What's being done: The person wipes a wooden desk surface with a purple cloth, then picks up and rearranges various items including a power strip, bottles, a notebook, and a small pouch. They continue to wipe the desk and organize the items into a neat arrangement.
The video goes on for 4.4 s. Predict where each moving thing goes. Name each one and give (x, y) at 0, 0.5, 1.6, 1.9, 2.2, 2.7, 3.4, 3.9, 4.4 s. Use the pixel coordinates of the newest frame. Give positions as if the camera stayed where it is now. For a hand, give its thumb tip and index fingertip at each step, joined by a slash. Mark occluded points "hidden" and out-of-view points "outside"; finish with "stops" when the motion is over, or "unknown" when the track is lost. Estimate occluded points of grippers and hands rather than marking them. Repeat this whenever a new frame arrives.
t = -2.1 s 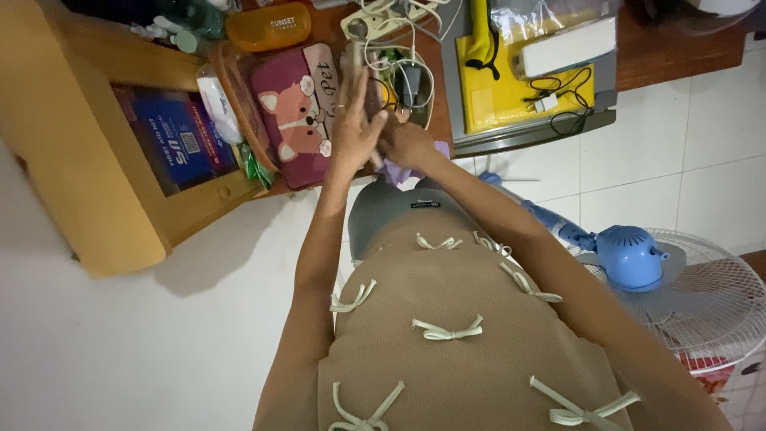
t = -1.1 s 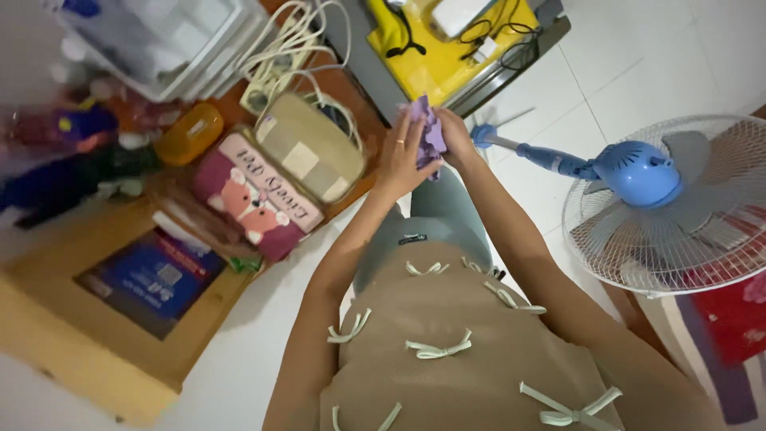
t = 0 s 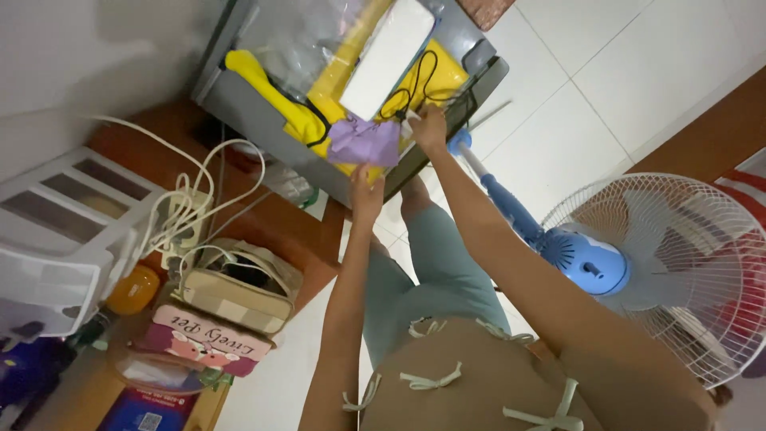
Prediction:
white charger with black cable: (413, 105) (409, 152) (453, 346) (428, 369) (379, 382) outside (394, 368) (399, 399) (414, 411)
left hand: (380, 175)/(367, 160) (385, 207)/(402, 183) (348, 343)/(349, 348) (354, 378)/(357, 379) outside (365, 428)/(352, 410) (376, 371)/(378, 362) (390, 361)/(390, 362) (411, 413)/(397, 401)
right hand: (411, 116)/(421, 112) (406, 160)/(404, 156) (513, 407)/(512, 352) (416, 386)/(427, 381) (371, 357)/(375, 347) outside (392, 396)/(390, 377) (394, 416)/(373, 420) outside/(408, 401)

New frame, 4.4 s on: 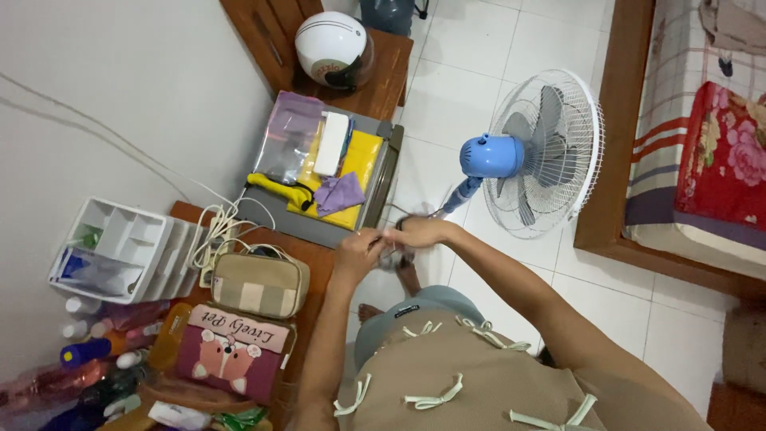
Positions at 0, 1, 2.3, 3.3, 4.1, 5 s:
white charger with black cable: (397, 243) (370, 258) (339, 259) (347, 274) (323, 249) (281, 255)
left hand: (391, 236)/(381, 240) (329, 250)/(328, 252) (317, 267)/(318, 247) (353, 274)/(338, 264) (329, 250)/(319, 243) (270, 264)/(277, 255)
right hand: (376, 235)/(396, 251) (340, 241)/(355, 268) (339, 253)/(346, 285) (315, 253)/(307, 278) (327, 228)/(320, 222) (324, 269)/(302, 248)

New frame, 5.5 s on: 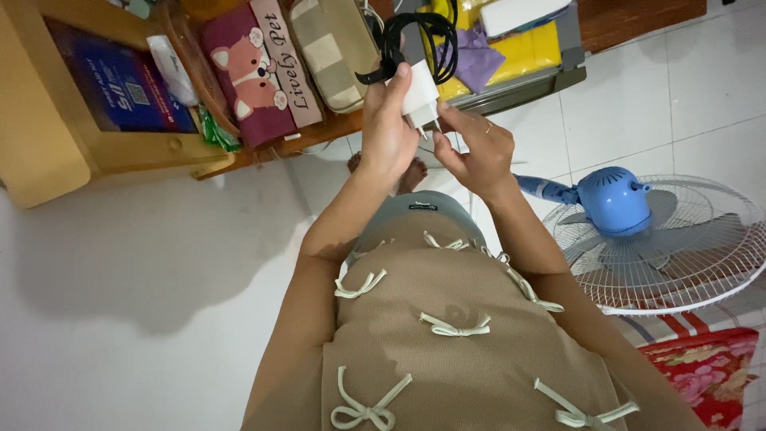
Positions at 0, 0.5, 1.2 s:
white charger with black cable: (418, 71) (417, 67) (402, 63)
left hand: (404, 68)/(404, 41) (400, 69)/(412, 75) (385, 69)/(405, 69)
right hand: (439, 128)/(442, 108) (445, 137)/(458, 113) (447, 133)/(435, 117)

